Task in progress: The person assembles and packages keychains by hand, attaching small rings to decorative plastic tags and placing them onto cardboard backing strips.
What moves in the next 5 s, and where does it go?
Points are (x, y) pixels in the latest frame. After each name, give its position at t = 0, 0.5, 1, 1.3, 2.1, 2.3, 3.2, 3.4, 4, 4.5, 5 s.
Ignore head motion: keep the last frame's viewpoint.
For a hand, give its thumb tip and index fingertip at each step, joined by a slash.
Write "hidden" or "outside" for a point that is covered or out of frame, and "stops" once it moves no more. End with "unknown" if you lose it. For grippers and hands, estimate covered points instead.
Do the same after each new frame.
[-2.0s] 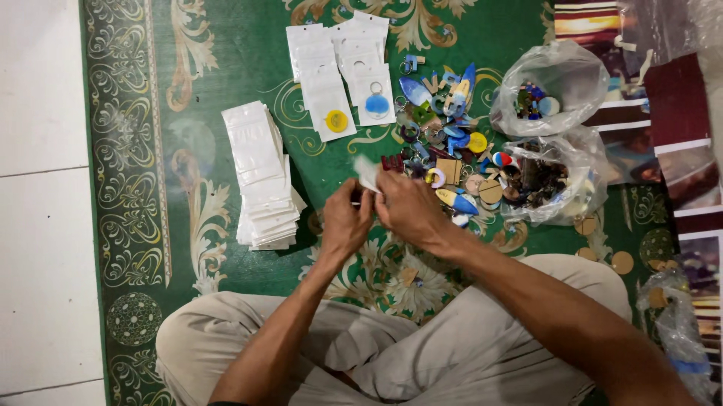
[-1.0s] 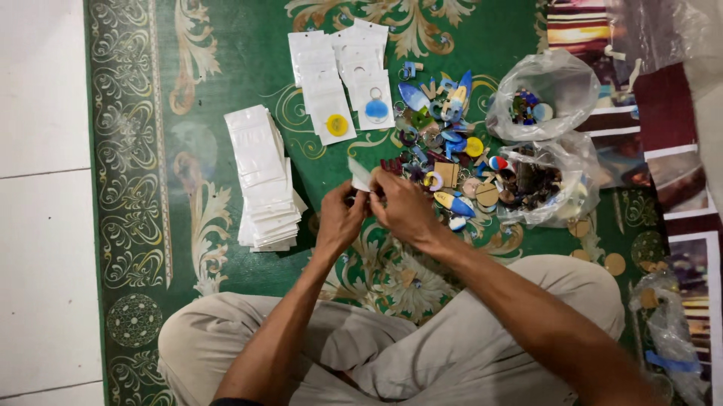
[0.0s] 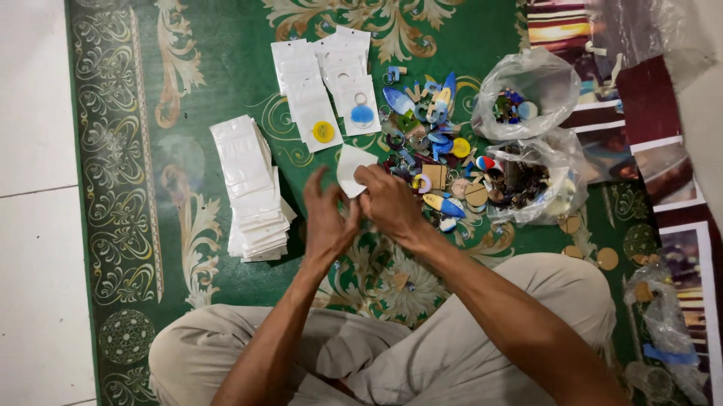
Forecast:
small white zip pouch with clear front: (354, 170) (360, 203) (362, 209) (368, 217) (380, 188) (376, 190) (355, 206) (339, 199) (362, 218) (341, 195) (348, 219)
left hand: (356, 200)/(347, 202) (377, 221)/(363, 182) (375, 221)/(368, 191) (379, 228)/(378, 195) (354, 198)/(349, 182) (350, 196)/(348, 194) (369, 218)/(364, 183) (355, 212)/(348, 174) (366, 232)/(378, 204) (350, 207)/(343, 180) (365, 231)/(363, 207)
right hand: (367, 194)/(357, 183) (357, 200)/(367, 188) (363, 200)/(376, 203) (371, 211)/(368, 210) (377, 193)/(379, 191) (374, 195)/(381, 193) (363, 204)/(379, 191) (354, 229)/(352, 192) (357, 248)/(351, 241) (449, 130)/(449, 123) (456, 98)/(465, 93)

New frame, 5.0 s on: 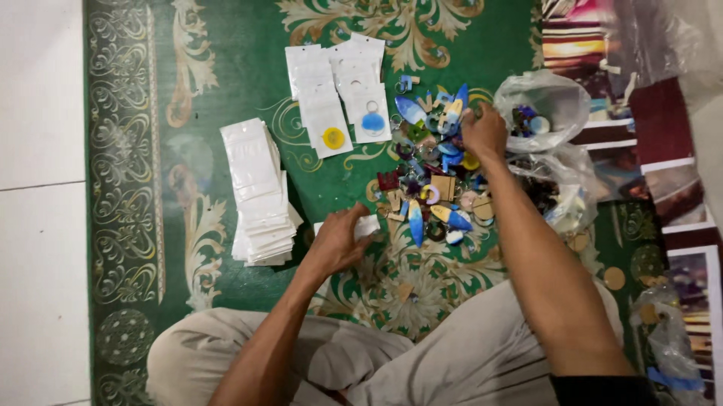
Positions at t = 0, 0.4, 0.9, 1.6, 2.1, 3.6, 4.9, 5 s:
small white zip pouch with clear front: (354, 228) (357, 232) (355, 222) (345, 201) (345, 203) (354, 218) (353, 206) (352, 207)
blue and cream surfboard keychain: (460, 101) (458, 96) (464, 93) (394, 165) (372, 186) (378, 179) (343, 193) (340, 193)
left hand: (370, 240)/(369, 216) (376, 246)/(372, 220) (373, 236)/(365, 209) (371, 207)/(373, 182) (369, 211)/(372, 181) (376, 242)/(381, 203) (375, 216)/(362, 167) (377, 212)/(364, 168)
right hand: (466, 111)/(475, 106) (448, 104)/(465, 111) (463, 109)/(470, 99) (423, 159)/(426, 145) (408, 174)/(405, 159) (409, 170)/(408, 166) (389, 184)/(404, 165) (387, 184)/(400, 167)

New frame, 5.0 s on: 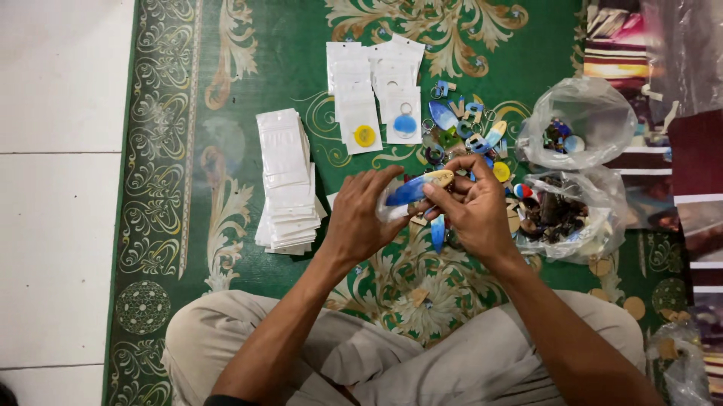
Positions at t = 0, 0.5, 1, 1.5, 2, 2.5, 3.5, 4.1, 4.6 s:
small white zip pouch with clear front: (387, 205) (389, 202) (390, 203) (392, 209) (394, 210) (391, 212) (404, 170) (397, 172) (396, 176)
blue and cream surfboard keychain: (419, 187) (399, 199) (396, 202) hidden hidden hidden (403, 175) (395, 173) (395, 178)
left hand: (412, 213)/(406, 168) (401, 212)/(399, 165) (402, 214)/(399, 163) (405, 219)/(404, 168) (406, 223)/(403, 163) (409, 219)/(404, 161) (379, 182)/(383, 169) (383, 189)/(387, 175) (392, 198)/(389, 190)
right hand: (427, 186)/(442, 170) (413, 192)/(420, 181) (419, 202)/(415, 179) (407, 204)/(408, 192) (405, 207)/(404, 196) (396, 209)/(401, 196) (437, 173)/(456, 155) (438, 168)/(444, 155) (441, 170)/(442, 155)

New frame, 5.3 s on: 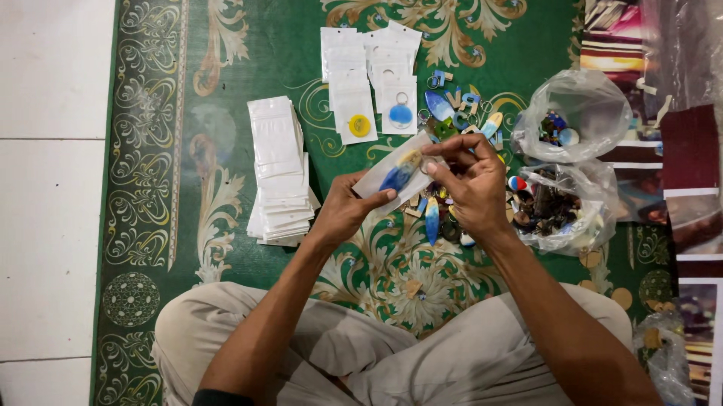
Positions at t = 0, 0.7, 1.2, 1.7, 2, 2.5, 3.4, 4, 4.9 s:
small white zip pouch with clear front: (396, 174) (402, 180) (398, 188) (396, 188) (395, 191) (392, 191) (393, 196) (395, 205) (397, 206)
blue and cream surfboard keychain: (399, 177) (398, 186) (397, 195) (396, 197) (393, 198) (386, 199) (386, 205) (391, 211) (396, 214)
left hand: (403, 194)/(396, 190) (394, 183)/(395, 189) (393, 193)/(391, 199) (398, 193)/(399, 187) (400, 193)/(399, 181) (398, 187)/(399, 185) (388, 177)/(390, 189) (393, 184)/(391, 187) (388, 174)/(391, 182)
right hand: (425, 166)/(443, 147) (437, 168)/(444, 151) (428, 176)/(436, 157) (424, 180)/(428, 158) (418, 182)/(428, 158) (407, 188)/(415, 159) (405, 191)/(414, 166) (399, 192)/(400, 187) (405, 182)/(414, 190)

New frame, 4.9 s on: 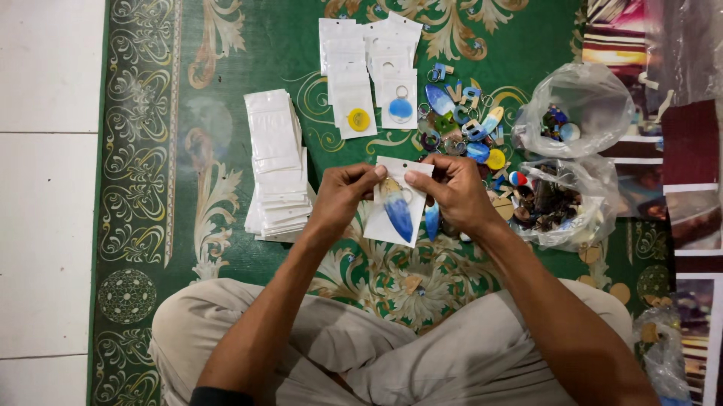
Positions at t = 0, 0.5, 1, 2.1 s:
blue and cream surfboard keychain: (396, 209) (393, 201) (392, 210) (381, 207)
left hand: (389, 168)/(392, 177) (376, 161)/(383, 167) (390, 165)/(395, 177) (387, 174)/(383, 177)
right hand: (406, 176)/(415, 184) (411, 162)/(419, 176) (396, 181)/(403, 188) (388, 184)/(389, 185)

